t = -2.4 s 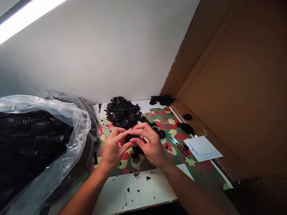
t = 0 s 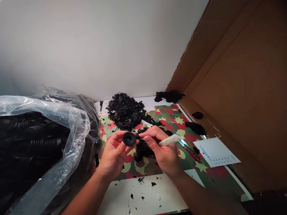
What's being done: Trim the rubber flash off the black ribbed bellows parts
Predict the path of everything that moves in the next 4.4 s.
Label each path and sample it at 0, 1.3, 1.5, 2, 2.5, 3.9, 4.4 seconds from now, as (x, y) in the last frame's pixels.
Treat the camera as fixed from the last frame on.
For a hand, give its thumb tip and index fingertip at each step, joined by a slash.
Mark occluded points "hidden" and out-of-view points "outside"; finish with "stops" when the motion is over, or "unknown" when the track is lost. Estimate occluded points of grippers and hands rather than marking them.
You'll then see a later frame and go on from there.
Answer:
white flat trimming tool: (169, 141) (170, 164) (175, 158) (164, 171) (161, 175) (163, 164) (146, 160)
left hand: (129, 141)/(127, 136) (128, 142)/(120, 135) (127, 142)/(121, 135) (130, 143)/(124, 135) (130, 144)/(123, 136) (132, 145)/(126, 139) (132, 144)/(126, 139)
right hand: (149, 134)/(139, 138) (147, 136)/(144, 141) (148, 136)/(148, 142) (137, 149)/(138, 155) (137, 146)/(136, 153) (140, 140)/(136, 144) (142, 138)/(138, 145)

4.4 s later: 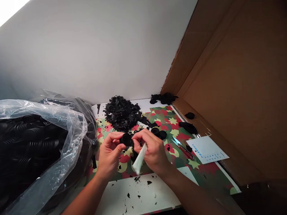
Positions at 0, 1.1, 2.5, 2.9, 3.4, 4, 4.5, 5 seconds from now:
white flat trimming tool: (140, 158) (148, 172) (139, 150) (145, 142) (143, 135) (135, 134) (152, 122) (142, 136)
black ribbed rubber bellows: hidden hidden hidden (134, 138) (132, 139) (132, 143) (130, 144) (129, 140)
right hand: (137, 138)/(133, 144) (131, 145)/(127, 147) (141, 149)/(141, 148) (138, 137)/(138, 138) (141, 133)/(135, 135) (139, 139)/(136, 141) (147, 122)/(146, 122) (132, 140)/(131, 138)

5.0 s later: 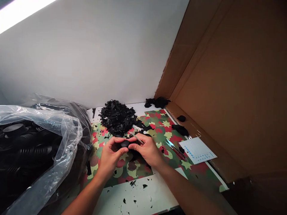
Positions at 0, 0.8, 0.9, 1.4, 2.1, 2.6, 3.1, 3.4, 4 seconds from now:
white flat trimming tool: (138, 140) (131, 134) (132, 132) (137, 137) (144, 136) (130, 160) (130, 147) (133, 138) hidden
black ribbed rubber bellows: (125, 145) (130, 150) (131, 149) (126, 145) (126, 145) (122, 144) (124, 150) (127, 150) (124, 150)
left hand: (129, 148)/(124, 142) (133, 146)/(130, 149) (134, 149)/(131, 151) (129, 147)/(122, 140) (130, 149)/(123, 142) (124, 142)/(121, 133) (125, 151)/(122, 128) (127, 149)/(126, 133) (125, 150)/(118, 133)
right hand: (128, 144)/(127, 142) (135, 142)/(136, 145) (137, 138)/(138, 142) (131, 137)/(130, 142) (131, 141)/(133, 150) (127, 148)/(124, 150) (128, 144)/(127, 148) (137, 141)/(135, 142) (129, 141)/(127, 143)

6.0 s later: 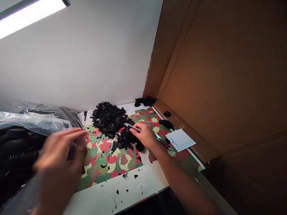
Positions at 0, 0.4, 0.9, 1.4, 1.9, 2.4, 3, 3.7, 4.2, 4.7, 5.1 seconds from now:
white flat trimming tool: (131, 127) (128, 132) (122, 139) (134, 120) (148, 116) (126, 128) (120, 148) (130, 132) (126, 139) (129, 125) (149, 130)
black ribbed rubber bellows: hidden (120, 138) (120, 144) (115, 140) (100, 137) (116, 138) (115, 143) (107, 136) (117, 144) (109, 141) (112, 141)
left hand: (101, 140)/(100, 134) (123, 140)/(120, 135) (124, 141)/(121, 140) (120, 143)/(116, 139) (96, 137)/(99, 134) (114, 137)/(113, 136) (113, 144)/(112, 153) (114, 139)/(107, 130) (123, 144)/(121, 140) (109, 144)/(109, 136) (112, 141)/(114, 137)
right hand: (131, 130)/(133, 135) (126, 132)/(125, 137) (127, 137)/(123, 141) (130, 124)/(131, 127) (147, 125)/(144, 124) (117, 137)/(117, 136) (119, 146)/(126, 150) (122, 134)/(123, 137) (122, 138)/(121, 143) (124, 131)/(127, 133) (140, 123)/(124, 131)

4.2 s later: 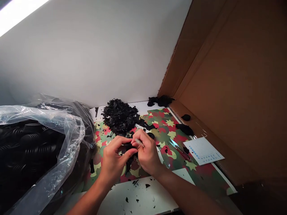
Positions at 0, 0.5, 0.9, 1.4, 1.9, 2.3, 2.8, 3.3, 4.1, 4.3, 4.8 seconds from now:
white flat trimming tool: (139, 142) (141, 126) (170, 137) (157, 152) (162, 144) (154, 156) (155, 146) (150, 154) (136, 128) (137, 127) (140, 140)
black ribbed rubber bellows: (128, 147) (121, 144) (123, 143) (125, 144) (122, 145) (124, 145) (122, 144) (118, 143) (128, 141) (128, 141) (126, 141)
left hand: (136, 148)/(133, 143) (122, 150)/(121, 137) (125, 144)/(125, 138) (127, 143)/(126, 141) (126, 144)/(125, 143) (127, 144)/(125, 145) (124, 140)/(119, 141) (120, 140)/(118, 141) (129, 145)/(125, 137) (128, 143)/(125, 136) (127, 146)/(123, 133)
right hand: (134, 141)/(133, 147) (136, 132)/(139, 135) (158, 127)/(138, 133) (130, 144)/(132, 148) (135, 135)/(136, 139) (131, 142)/(130, 148) (129, 142)/(131, 147) (134, 135)/(132, 141) (132, 136)/(132, 144) (133, 134)/(132, 144) (128, 139)/(133, 149)

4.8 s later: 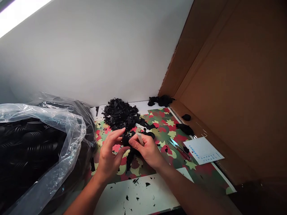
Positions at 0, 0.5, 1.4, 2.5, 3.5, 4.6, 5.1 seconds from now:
white flat trimming tool: (140, 139) (147, 139) (139, 160) (162, 152) (151, 158) (153, 140) (150, 153)
left hand: (128, 145)/(124, 131) (129, 145)/(127, 138) (125, 144)/(124, 142) (125, 143)/(124, 142) (128, 145)/(126, 143) (57, 126)/(69, 119) (136, 143)/(134, 130)
right hand: (129, 138)/(134, 147) (130, 142)/(133, 147) (131, 140)/(127, 144) (136, 140)/(134, 140) (137, 137)/(133, 141) (145, 133)/(152, 132) (136, 140)/(135, 134)

